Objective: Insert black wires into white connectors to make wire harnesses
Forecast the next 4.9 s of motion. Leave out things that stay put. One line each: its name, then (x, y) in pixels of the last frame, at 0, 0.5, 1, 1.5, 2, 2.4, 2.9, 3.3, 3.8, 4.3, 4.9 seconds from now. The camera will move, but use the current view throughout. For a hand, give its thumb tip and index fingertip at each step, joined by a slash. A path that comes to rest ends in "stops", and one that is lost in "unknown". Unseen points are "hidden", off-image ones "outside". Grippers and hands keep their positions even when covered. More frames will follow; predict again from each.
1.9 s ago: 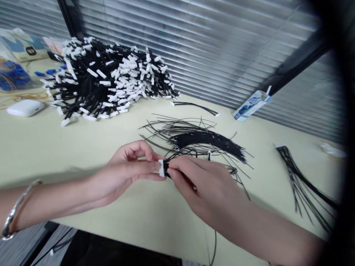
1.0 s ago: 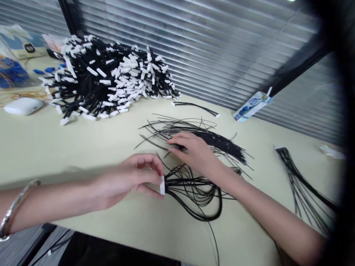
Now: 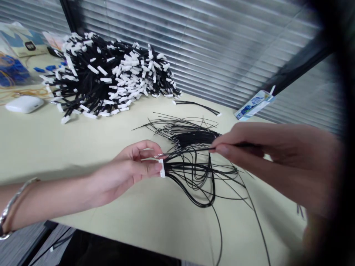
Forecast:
thick black wire harness with white connectors: (191, 177) (190, 176) (186, 178) (174, 176) (173, 174) (173, 173) (173, 173) (172, 172) (172, 172) (171, 170) (170, 169)
single black wire: (208, 149) (210, 162) (190, 170) (177, 173) (179, 174) (177, 174) (177, 174) (177, 175) (176, 175) (175, 174) (173, 173)
left hand: (163, 166)/(162, 154) (162, 165)/(160, 154) (163, 168)/(161, 156) (163, 168)/(159, 158) (163, 169)/(156, 159) (164, 168)/(155, 159) (164, 169)/(155, 159) stops
right hand: (217, 149)/(217, 157) (220, 160)/(221, 169) (197, 169)/(188, 171) (184, 174)/(178, 179) (187, 176)/(185, 186) (186, 175)/(183, 186) (186, 175)/(184, 189) (190, 174)/(186, 192) (187, 177)/(184, 189) (191, 179)/(184, 190) (181, 177)/(183, 193)

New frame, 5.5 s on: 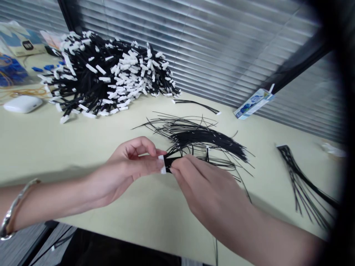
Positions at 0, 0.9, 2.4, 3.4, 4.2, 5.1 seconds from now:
single black wire: (171, 168) (176, 172) (179, 162) (175, 162) (171, 168) (175, 166)
right hand: (190, 177)/(178, 183) (184, 175)/(181, 181) (187, 166)/(186, 172) (181, 162)/(180, 170) (182, 171)/(172, 178) (192, 173)/(180, 181)

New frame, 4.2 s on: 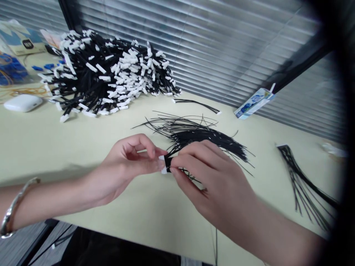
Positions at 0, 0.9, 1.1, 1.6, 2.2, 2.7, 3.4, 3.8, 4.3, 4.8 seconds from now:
thick black wire harness with white connectors: (169, 163) (171, 165) (172, 165) (186, 171) (178, 173) (173, 170) (170, 164) (179, 161) (174, 161) (171, 162)
single black wire: (171, 167) (175, 165) (176, 167) (193, 159) (179, 168) (176, 166) (170, 168) hidden hidden hidden
left hand: (166, 163)/(152, 159) (165, 165)/(154, 160) (164, 165)/(154, 158) (162, 166)/(152, 158) (162, 167)/(152, 158) (162, 167)/(152, 158) (164, 165)/(153, 158) (159, 159)/(150, 153) stops
right hand: (182, 170)/(172, 176) (192, 173)/(180, 180) (188, 170)/(181, 177) (202, 159)/(198, 166) (185, 165)/(185, 172) (180, 166)/(186, 174) (176, 166)/(180, 173) (193, 170)/(186, 182) (192, 168)/(188, 182) (185, 169)/(179, 165)

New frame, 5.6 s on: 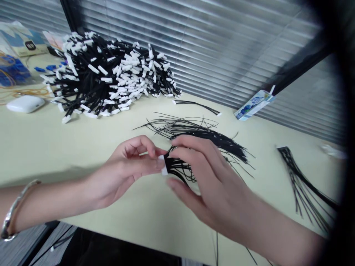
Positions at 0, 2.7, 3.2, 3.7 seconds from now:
thick black wire harness with white connectors: (179, 168) (182, 184) (179, 188) (183, 202)
right hand: (176, 172)/(172, 160) (215, 187)/(221, 181) (215, 192)/(223, 186) (220, 213)/(235, 208)

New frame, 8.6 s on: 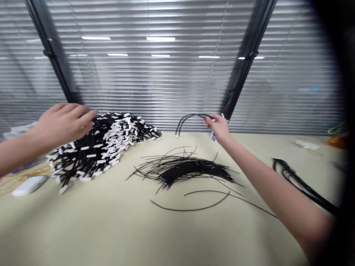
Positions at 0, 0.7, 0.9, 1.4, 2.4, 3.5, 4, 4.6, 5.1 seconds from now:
thin black wire harness with white connectors: (193, 115) (181, 218) (180, 213) (167, 223) (149, 215) (146, 226) (145, 225) (144, 226) (187, 222)
single black wire: (192, 210) (192, 210) (192, 210) (208, 205) (195, 206) (196, 215) (195, 215) (194, 214) (192, 216)
right hand: (205, 118)/(205, 118) (231, 230)/(213, 217) (222, 213)/(206, 204) (165, 200)/(163, 202) (154, 209)/(151, 215) (150, 225)/(152, 239) (152, 225)/(148, 233) (151, 225)/(149, 236) (149, 228)/(147, 234)

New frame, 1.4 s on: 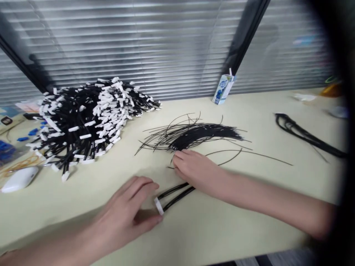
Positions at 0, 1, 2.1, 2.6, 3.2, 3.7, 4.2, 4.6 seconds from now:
thin black wire harness with white connectors: (191, 187) (171, 184) (174, 194) (172, 194) (172, 195) (217, 182) (208, 184) (213, 183)
single black wire: (221, 163) (219, 166) (218, 174) (217, 174) (215, 173) (211, 176) (204, 182) (206, 180)
left hand: (158, 214)/(161, 190) (156, 190)/(155, 180) (158, 200)/(158, 188) (157, 198)/(157, 187) (158, 200)/(157, 188) (160, 205)/(157, 194) stops
right hand: (180, 167)/(178, 170) (182, 178)/(179, 184) (180, 193)/(184, 204) (181, 193)/(178, 200) (181, 193)/(180, 203) (177, 195)/(175, 201) (188, 159)/(187, 163) (199, 153)/(198, 157)

